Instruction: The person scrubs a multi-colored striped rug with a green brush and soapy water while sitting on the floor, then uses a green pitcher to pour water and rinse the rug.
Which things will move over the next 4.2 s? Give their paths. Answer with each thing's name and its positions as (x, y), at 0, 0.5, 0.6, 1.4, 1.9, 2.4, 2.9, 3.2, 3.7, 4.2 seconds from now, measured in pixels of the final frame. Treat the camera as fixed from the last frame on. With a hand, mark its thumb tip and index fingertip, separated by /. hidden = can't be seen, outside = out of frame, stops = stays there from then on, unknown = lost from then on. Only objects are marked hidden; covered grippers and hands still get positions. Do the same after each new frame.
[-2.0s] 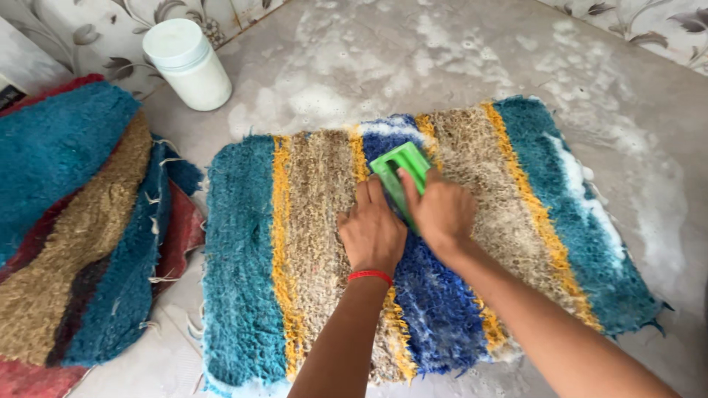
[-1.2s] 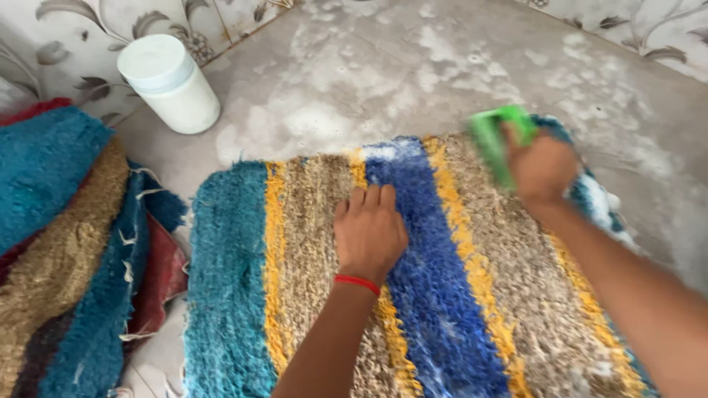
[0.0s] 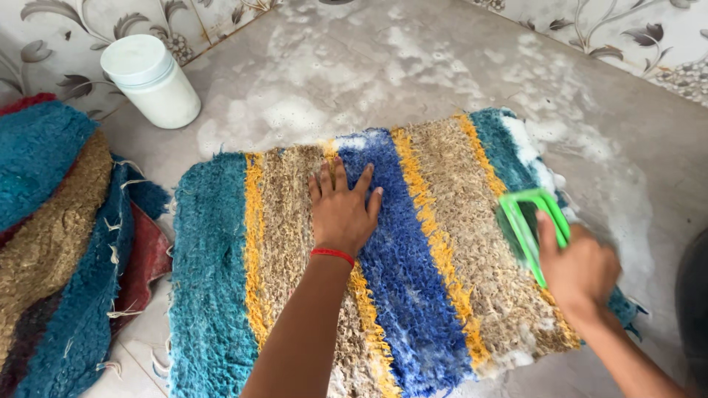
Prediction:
green scrub brush: (533, 229) (488, 160) (521, 208) (493, 150) (548, 258) (471, 144) (516, 280) (419, 148) (439, 297) (375, 150)
left hand: (380, 189)/(369, 163) (388, 196)/(368, 165) (387, 198)/(367, 166) (386, 201)/(366, 169) (381, 208)/(363, 175) (385, 204)/(366, 171) (378, 206)/(360, 173) (380, 205)/(363, 172) (377, 209)/(359, 176) (355, 200)/(346, 166)
right hand: (539, 216)/(558, 244) (497, 149)/(517, 171) (529, 195)/(550, 218) (500, 141)/(520, 162) (555, 248)/(574, 274) (478, 130)/(498, 152) (522, 270)/(543, 292) (424, 135)/(446, 153) (443, 284)/(465, 300) (376, 137)/(401, 150)

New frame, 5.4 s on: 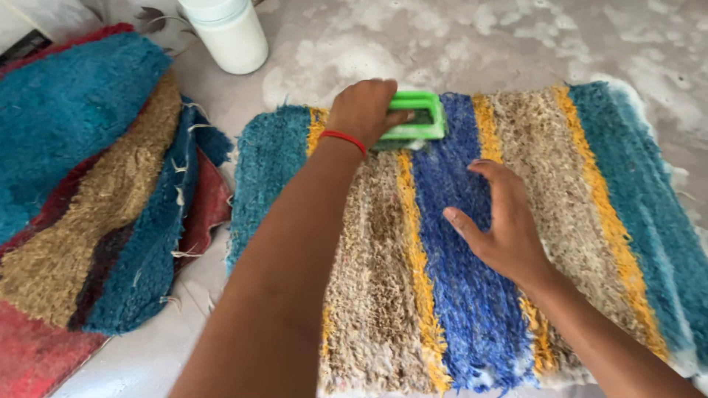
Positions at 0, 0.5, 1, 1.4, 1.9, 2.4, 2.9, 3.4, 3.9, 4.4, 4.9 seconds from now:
green scrub brush: (405, 118) (398, 320) (306, 138) (289, 285) (266, 134) (284, 304) (302, 170) (265, 371) (384, 331) (275, 262) (312, 248)
left hand: (413, 125)/(390, 112) (414, 322)/(394, 281) (318, 140)/(292, 129) (299, 277)/(276, 261) (277, 135)/(256, 126) (287, 292)/(264, 288) (309, 163)/(284, 163) (281, 387)/(265, 392) (403, 312)/(371, 320) (289, 245)/(259, 259) (323, 238)/(300, 247)
right hand: (449, 215)/(474, 171) (453, 209)/(460, 180) (440, 211)/(445, 173) (440, 215)/(444, 176) (438, 211)/(441, 175) (439, 219)/(444, 181) (446, 210)/(444, 181) (443, 216)/(441, 188) (509, 202)/(478, 188) (534, 208)/(518, 202) (528, 219)/(514, 213)

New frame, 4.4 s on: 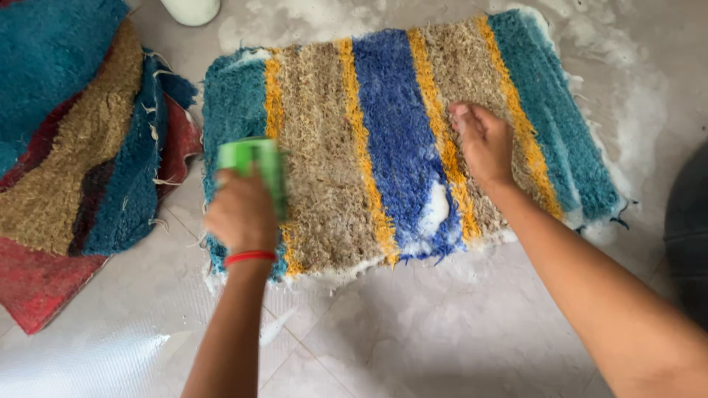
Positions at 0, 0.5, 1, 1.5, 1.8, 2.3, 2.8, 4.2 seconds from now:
green scrub brush: (252, 177) (283, 164) (311, 127) (320, 123) (382, 132) (362, 131) stops
left hand: (263, 165)/(239, 183) (293, 159)/(274, 170) (306, 126)/(290, 133) (325, 111)/(310, 132) (398, 120)/(372, 127) outside outside outside
right hand: (462, 108)/(452, 109) (456, 116)/(447, 115) (457, 119)/(449, 113) (447, 131)/(443, 114) (595, 71)/(573, 20) outside outside outside

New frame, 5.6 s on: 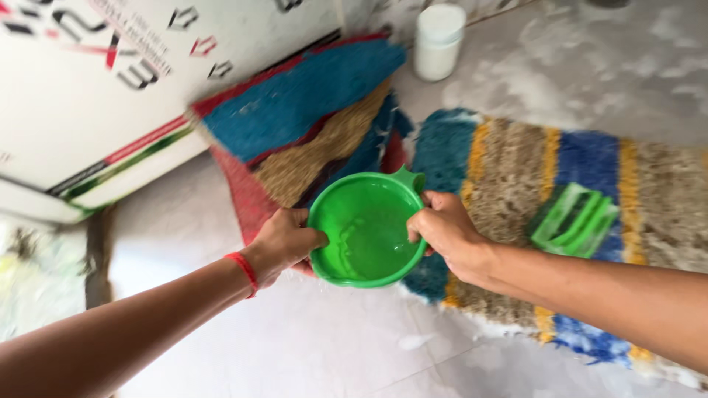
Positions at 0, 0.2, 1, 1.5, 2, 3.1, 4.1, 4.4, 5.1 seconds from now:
green scrub brush: (575, 223) (575, 223) (575, 223) (575, 223) (575, 223) (577, 238) (678, 239) (644, 259) (664, 191)
green plastic pitcher: (367, 229) (347, 233) (342, 201) stops
left hand: (326, 242)/(329, 237) (308, 248)/(313, 238) (330, 199)/(342, 198) (476, 102)/(497, 100) (699, 148)/outside (431, 234)/(424, 198) (538, 199)/(526, 166) (543, 198)/(532, 165) (624, 196)/(627, 164)
right hand: (412, 231)/(411, 221) (388, 231)/(386, 223) (344, 195)/(333, 195) (513, 104)/(503, 117) outside/(702, 142) (582, 228)/(590, 201) (679, 224)/(686, 193) (658, 244)/(669, 215) (678, 191)/(697, 169)

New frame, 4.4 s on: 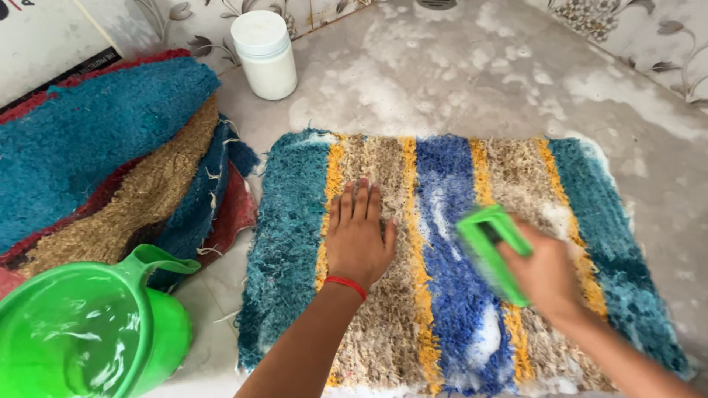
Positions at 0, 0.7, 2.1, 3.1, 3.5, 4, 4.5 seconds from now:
green scrub brush: (496, 252) (497, 167) (521, 169) (557, 251) (552, 279) (554, 314) (531, 275)
left hand: (392, 219)/(373, 183) (467, 189)/(462, 155) (480, 195)/(466, 165) stops
right hand: (502, 236)/(504, 204) (506, 175)/(516, 150) (533, 171)/(539, 151) (571, 248)/(580, 219) (565, 279)/(576, 255) (564, 314)/(575, 291) (545, 275)/(559, 253)

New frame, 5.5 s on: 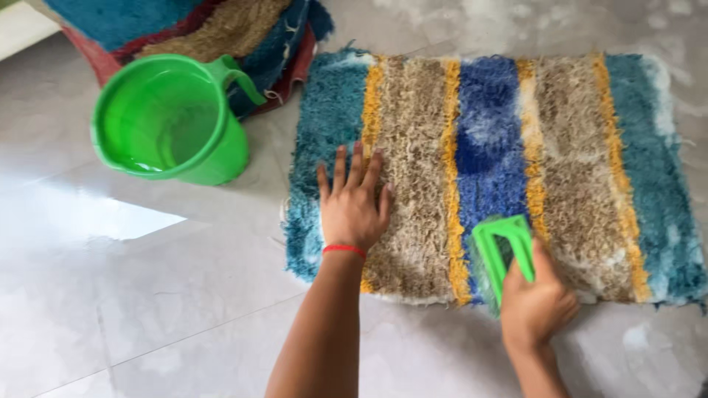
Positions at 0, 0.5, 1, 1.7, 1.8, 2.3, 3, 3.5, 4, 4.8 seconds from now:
green scrub brush: (503, 260) (483, 218) (448, 206) (416, 215) (448, 187) (460, 141) (378, 105) (362, 92) (389, 91) (369, 194)
left hand: (390, 181)/(380, 145) (375, 180)/(376, 145) (369, 180)/(383, 144) (360, 169)/(380, 130) (361, 169)/(380, 130) (363, 161)/(369, 123) (358, 161)/(360, 122) (360, 159)/(364, 139) (362, 158)/(370, 140) (311, 147)/(305, 132)
right hand: (513, 239)/(525, 220) (493, 209)/(496, 193) (458, 211)/(473, 183) (432, 217)/(439, 185) (459, 191)/(465, 162) (473, 141)/(476, 110) (406, 99)/(398, 70) (383, 78)/(371, 51) (396, 82)/(383, 55) (392, 177)/(379, 159)

